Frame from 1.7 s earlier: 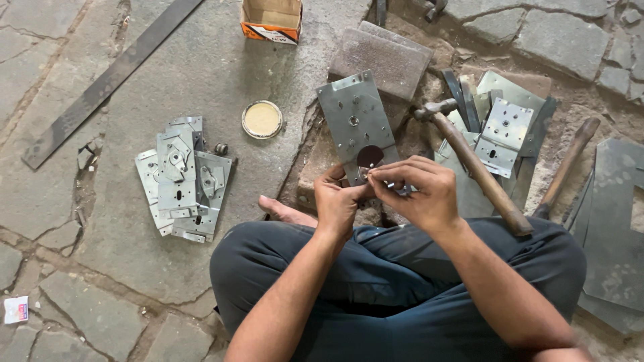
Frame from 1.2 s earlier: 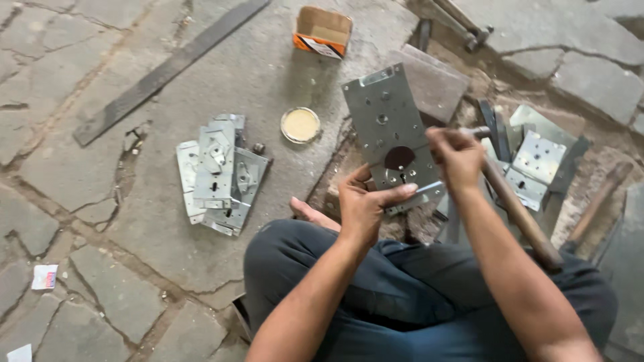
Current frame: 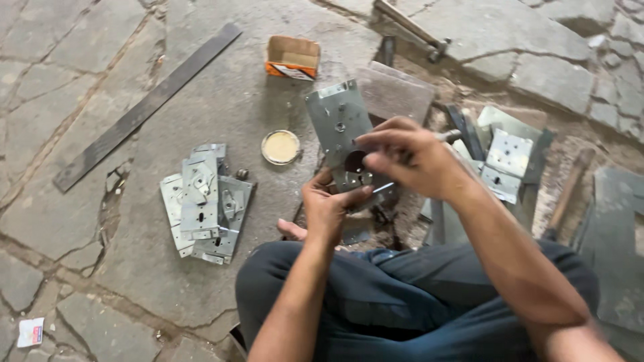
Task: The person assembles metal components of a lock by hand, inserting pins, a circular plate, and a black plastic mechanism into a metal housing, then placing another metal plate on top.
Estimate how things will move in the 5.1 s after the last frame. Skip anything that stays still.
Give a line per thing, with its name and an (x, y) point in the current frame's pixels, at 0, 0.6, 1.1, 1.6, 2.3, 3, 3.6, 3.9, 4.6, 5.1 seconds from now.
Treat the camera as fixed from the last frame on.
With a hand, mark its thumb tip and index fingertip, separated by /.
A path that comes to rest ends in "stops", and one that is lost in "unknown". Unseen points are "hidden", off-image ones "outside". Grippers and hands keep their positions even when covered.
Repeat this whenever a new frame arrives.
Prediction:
perforated steel lock plate: (347, 141) (375, 152) (364, 161) (459, 111) (488, 132) stops
perforated steel lock plate: (199, 196) (199, 196) (199, 196) (199, 196) (199, 196) (199, 196) (199, 196) (199, 196) (240, 168) (491, 202)
round keyhole disc with dark flap: (356, 168) (419, 218) (415, 220) (411, 221) (411, 221) (411, 221) (411, 221) (411, 221) hidden hidden
black lock mechanism: hidden hidden hidden (376, 186) (358, 175) (373, 174) (319, 153) (313, 163) (300, 148) (413, 169)
left hand: (367, 191)/(357, 166) (386, 198)/(374, 173) (372, 205)/(359, 183) (357, 168)/(368, 172) (334, 163)/(345, 162) (346, 159)/(365, 162) (286, 151)/(304, 142) (270, 153)/(292, 148) (266, 146)/(266, 136) (414, 171)/(403, 158)
right hand: (374, 159)/(366, 143) (410, 209)/(419, 204) (405, 209)/(394, 176) (490, 152)/(485, 139) (517, 158)/(525, 137) (367, 183)/(365, 158) (349, 153)/(346, 141) (261, 192)/(238, 170) (270, 167)/(270, 154) (468, 176)/(464, 148)

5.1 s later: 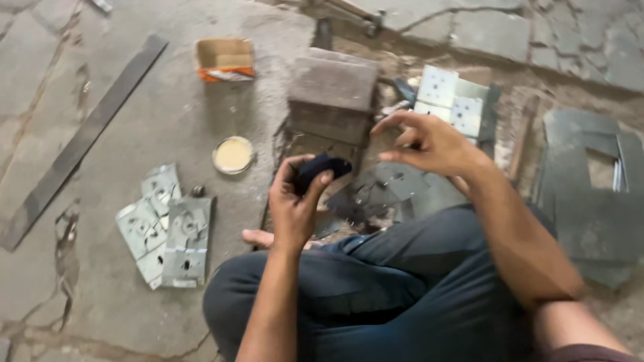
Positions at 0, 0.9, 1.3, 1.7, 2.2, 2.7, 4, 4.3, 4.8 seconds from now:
perforated steel lock plate: (408, 183) (325, 174) (321, 174) (335, 191) (358, 199) (340, 195) (354, 207) (352, 206) (346, 201)
black lock mechanism: (324, 170) (299, 192) (298, 195) (288, 186) (338, 163) (326, 167) (347, 182) (347, 184) (333, 176)
left hand: (324, 173)/(313, 161) (308, 182)/(300, 182) (303, 186)/(298, 178) (267, 191)/(275, 180) (339, 185)/(337, 158) (327, 176)/(313, 165) (346, 183)/(337, 172) (346, 185)/(338, 173) (330, 180)/(321, 166)
right hand: (382, 161)/(372, 133) (328, 201)/(347, 145) (335, 184)/(342, 142) (342, 181)/(336, 162) (355, 175)/(341, 161) (347, 180)/(335, 160) (354, 200)/(347, 148) (355, 202)/(349, 151) (561, 192)/(547, 43)

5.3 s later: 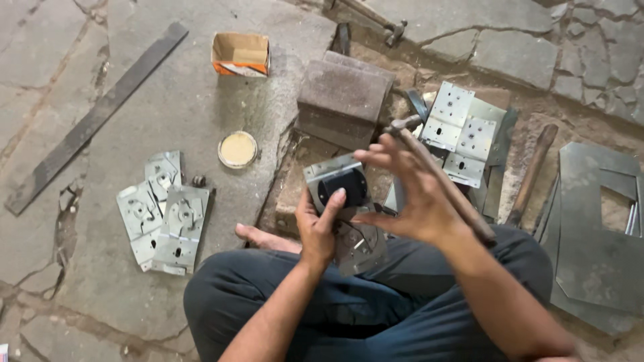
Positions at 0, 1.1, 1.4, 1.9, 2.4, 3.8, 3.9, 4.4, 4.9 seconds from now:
right hand: (359, 223)/(398, 139) (351, 216)/(360, 153) (353, 214)/(355, 159) (355, 215)/(357, 159) (357, 211)/(364, 153) (356, 210)/(366, 153) stops

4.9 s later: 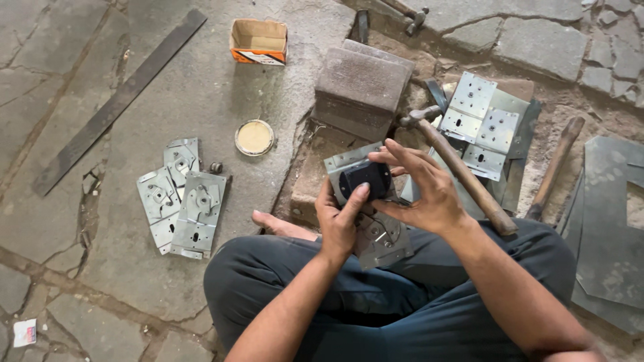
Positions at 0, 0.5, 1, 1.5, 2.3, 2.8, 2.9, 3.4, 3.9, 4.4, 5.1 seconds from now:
perforated steel lock plate: (368, 206) (369, 207) (361, 204) (368, 221) (400, 133) (381, 132) (377, 134) (370, 133) (357, 118) (369, 124) (377, 135)
round keyhole disc with dark flap: hidden hidden (399, 207) (399, 207) (399, 207) (399, 207) (399, 207) (399, 207) (402, 195) (434, 126) (392, 169)
left hand: (363, 187)/(356, 171) (362, 187)/(355, 171) (369, 188)/(355, 163) (395, 248)/(439, 244) (387, 190)/(351, 104) (397, 184)/(390, 161) (396, 183)/(389, 161) (389, 181)/(382, 162) (378, 175)/(369, 155) (385, 180)/(378, 160) (393, 193)/(387, 166)
right hand: (374, 201)/(389, 140) (372, 201)/(388, 141) (423, 171)/(405, 138) (402, 202)/(370, 195) (421, 168)/(429, 122) (401, 167)/(408, 124) (399, 167)/(405, 124) (409, 150)/(404, 131) (399, 205)/(403, 189) (444, 136)/(441, 119) (390, 177)/(382, 150)

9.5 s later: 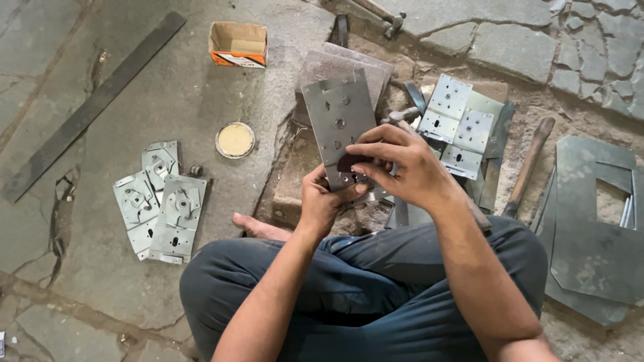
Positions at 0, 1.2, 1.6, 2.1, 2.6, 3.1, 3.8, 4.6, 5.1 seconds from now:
perforated steel lock plate: (343, 136) (338, 142) (334, 132) (316, 125) (284, 111) (282, 106) (286, 112) (319, 133) (311, 129)
round keyhole disc with dark flap: (353, 167) (346, 168) (342, 162) (328, 156) (300, 138) (298, 133) (300, 137) (329, 160) (323, 158)
left hand: (362, 187)/(354, 166) (360, 185)/(351, 164) (355, 184)/(346, 160) (340, 178)/(330, 150) (315, 163)/(304, 136) (312, 159)/(302, 134) (315, 159)/(306, 134) (342, 179)/(335, 161) (338, 176)/(329, 157)
right hand: (357, 171)/(350, 149) (464, 100)/(436, 98) (443, 107)/(424, 109) (378, 137)/(369, 130) (271, 122)/(275, 120) (257, 123)/(263, 116) (297, 110)/(296, 111) (365, 167)/(365, 156) (396, 139)/(396, 132)

